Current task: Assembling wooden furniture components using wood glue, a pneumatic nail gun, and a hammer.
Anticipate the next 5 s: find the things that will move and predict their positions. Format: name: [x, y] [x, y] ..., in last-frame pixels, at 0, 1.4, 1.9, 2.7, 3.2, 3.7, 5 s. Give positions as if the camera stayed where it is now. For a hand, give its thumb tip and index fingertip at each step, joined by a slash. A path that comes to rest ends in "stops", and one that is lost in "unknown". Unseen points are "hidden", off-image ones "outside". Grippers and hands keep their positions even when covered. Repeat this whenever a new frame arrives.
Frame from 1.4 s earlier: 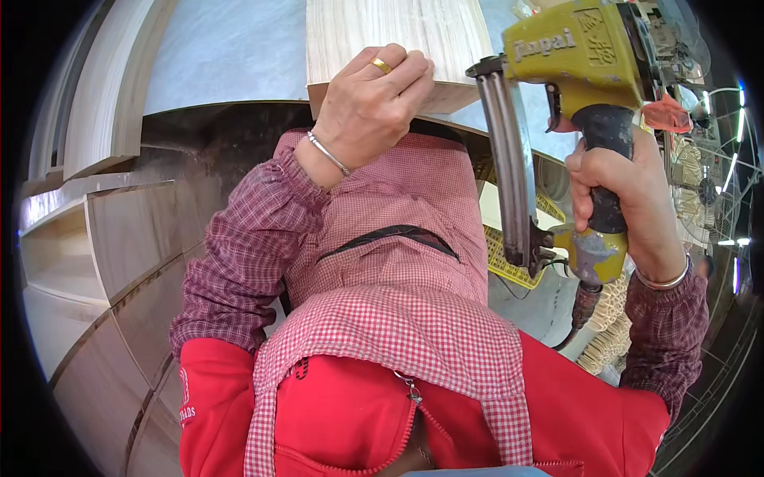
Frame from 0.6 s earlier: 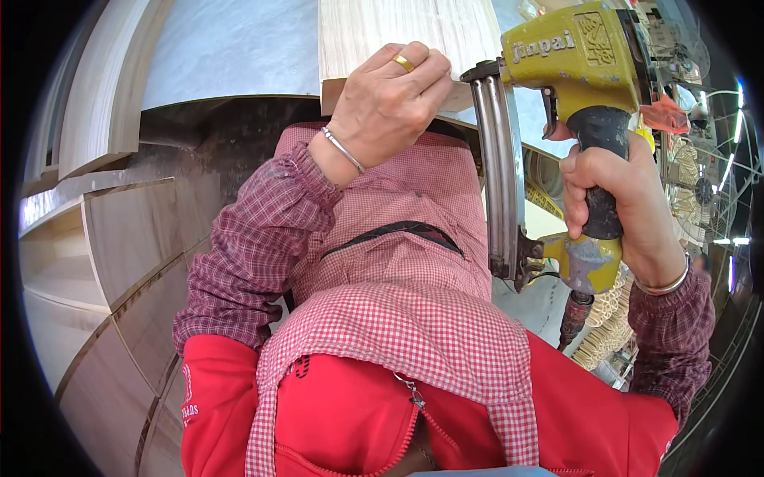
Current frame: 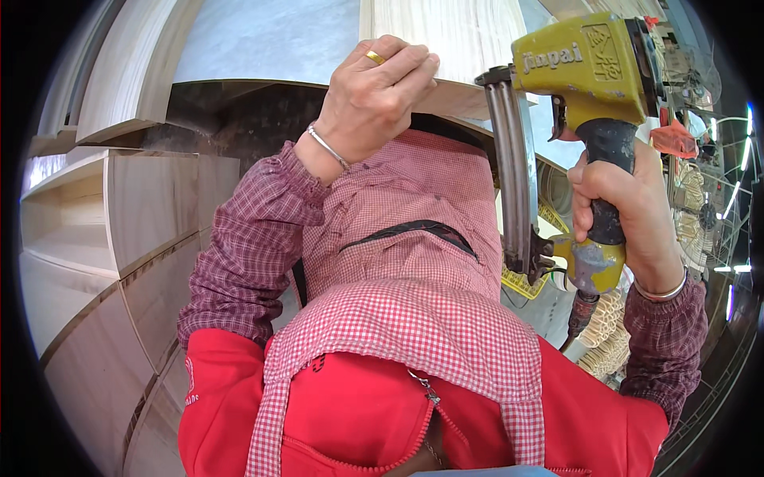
yellow pneumatic nail gun: [594, 134] [605, 140] [610, 144] [613, 148] [615, 146] [610, 141] [583, 186]
long light wooden box: [442, 38] [454, 34] [461, 35] [457, 32] [464, 29] [480, 26] [408, 40]
left hand: [421, 71]/[433, 62] [427, 75]/[408, 78] [429, 68]/[416, 73] [432, 71]/[421, 76] [432, 25]/[427, 35] [465, 34]/[451, 41] [318, 108]/[335, 112]
right hand: [581, 175]/[565, 158] [589, 187]/[575, 164] [596, 194]/[584, 170] [591, 196]/[592, 193] [594, 195]/[593, 189] [593, 192]/[590, 192] [566, 198]/[574, 192]

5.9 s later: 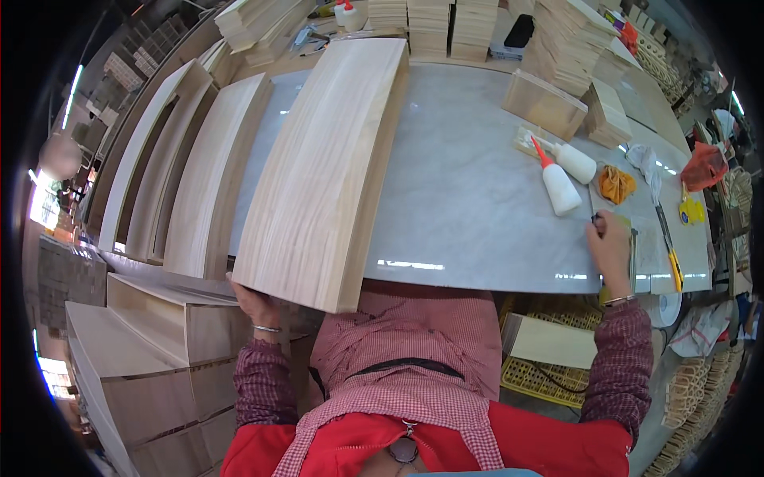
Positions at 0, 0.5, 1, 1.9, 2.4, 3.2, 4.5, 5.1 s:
yellow pneumatic nail gun: [614, 238] [619, 258] stops
long light wooden box: [328, 167] [323, 186] [331, 174] [468, 230] [497, 217] [445, 164] [421, 222] [424, 219]
left hand: [227, 276]/[242, 261] [226, 293]/[236, 274] [250, 325]/[265, 310] [285, 197]/[298, 186] [327, 104]/[339, 107] [373, 220]/[384, 201] [374, 288]/[360, 253] [366, 284]/[352, 254]
right hand: [590, 228]/[600, 213] [434, 97]/[440, 79] [445, 90]/[438, 81] [588, 393]/[603, 357] [534, 396]/[552, 370] [423, 323]/[434, 281] [495, 267]/[499, 251] [494, 267]/[494, 261]

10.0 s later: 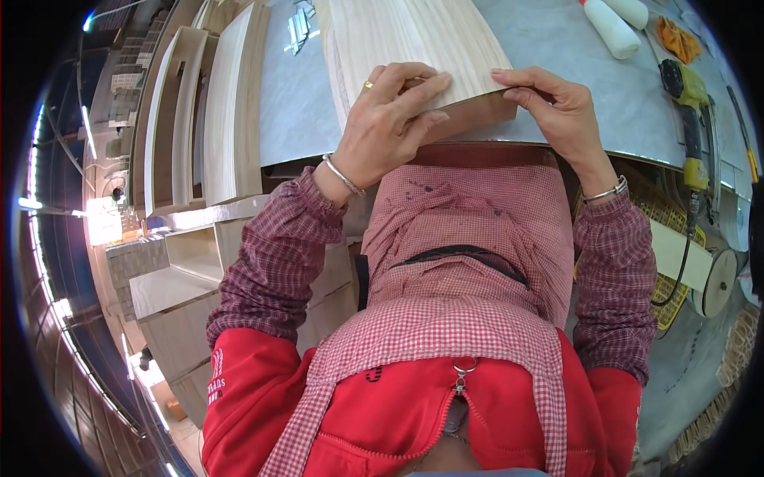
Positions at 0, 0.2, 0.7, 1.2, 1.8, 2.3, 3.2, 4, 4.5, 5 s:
yellow pneumatic nail gun: [691, 117] [691, 117] [691, 117] [691, 117] [691, 117] [690, 112] [612, 109] [596, 93] [579, 89] [520, 93]
left hand: [434, 110]/[453, 82] [430, 114]/[451, 81] [430, 118]/[455, 82] [423, 119]/[450, 85] [427, 117]/[451, 84] [426, 113]/[449, 77] [444, 98]/[462, 64] [445, 106]/[457, 73] [444, 106]/[457, 73] [450, 100]/[463, 70]
right hand: [515, 93]/[496, 74] [514, 92]/[497, 74] [516, 92]/[497, 75] [509, 93]/[494, 77] [540, 110]/[538, 82] [686, 138]/[703, 122] [613, 164]/[619, 152] [600, 147]/[601, 137] [593, 149]/[592, 138] [541, 158]/[546, 146]

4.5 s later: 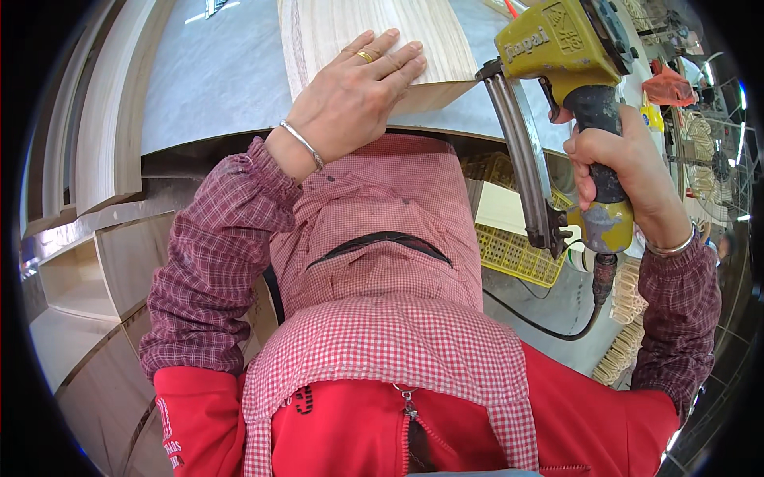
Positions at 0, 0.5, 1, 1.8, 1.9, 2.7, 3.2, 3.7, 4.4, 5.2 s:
yellow pneumatic nail gun: [579, 105] [559, 100] [553, 88] [568, 102] [567, 100] [555, 86] [542, 90] [551, 95] stops
long light wooden box: [375, 36] [375, 31] [378, 33] [391, 37] [391, 35] [401, 27] [387, 29] [390, 38] [389, 35] [406, 20]
left hand: [399, 88]/[424, 60] [407, 83]/[429, 58] [415, 78]/[430, 53] [380, 86]/[396, 57] [381, 85]/[397, 57] [406, 75]/[418, 52] [397, 81]/[410, 54] [368, 102]/[357, 85] [369, 93]/[360, 92] [390, 44]/[383, 52]
right hand: [577, 143]/[564, 135] [559, 146]/[544, 136] [550, 130]/[538, 129] [564, 141]/[552, 134] [560, 143]/[550, 132] [549, 142]/[534, 126] [542, 148]/[530, 132] [551, 151]/[553, 148] [559, 153]/[547, 143] [552, 156]/[547, 150]

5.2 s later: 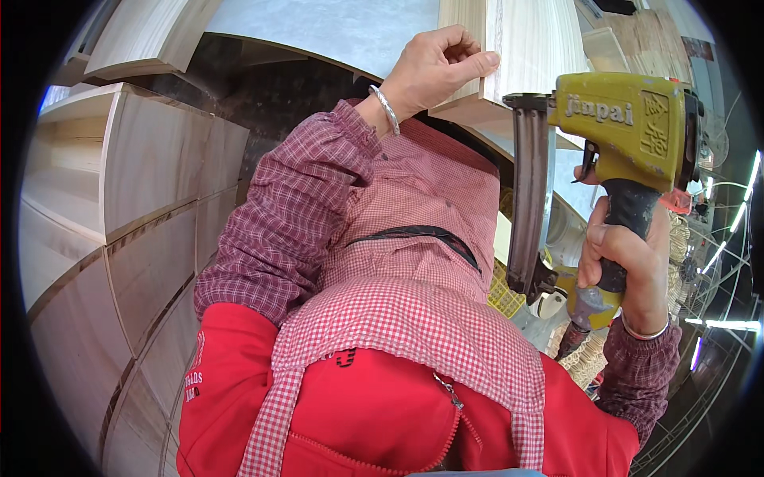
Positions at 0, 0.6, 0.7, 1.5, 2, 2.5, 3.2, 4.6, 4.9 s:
yellow pneumatic nail gun: [616, 191] [612, 187] [613, 186] [616, 215] [600, 196] [600, 183] [602, 185] [644, 246] [644, 246]
long light wooden box: [519, 54] [525, 52] [524, 53] [504, 48] [512, 50] outside [498, 47] [630, 34] [628, 32]
left hand: [496, 66]/[482, 67] [509, 69]/[489, 72] [507, 68]/[487, 71] [448, 80]/[431, 61] [415, 93]/[433, 65] [376, 102]/[390, 75] [395, 89]/[394, 75] outside outside
right hand: [598, 233]/[595, 226] [595, 230]/[593, 220] [593, 230]/[591, 220] [605, 225]/[604, 225] [596, 209]/[602, 207] [592, 196]/[612, 193] [598, 192]/[615, 189] [651, 147]/[650, 118] [646, 144]/[644, 117]

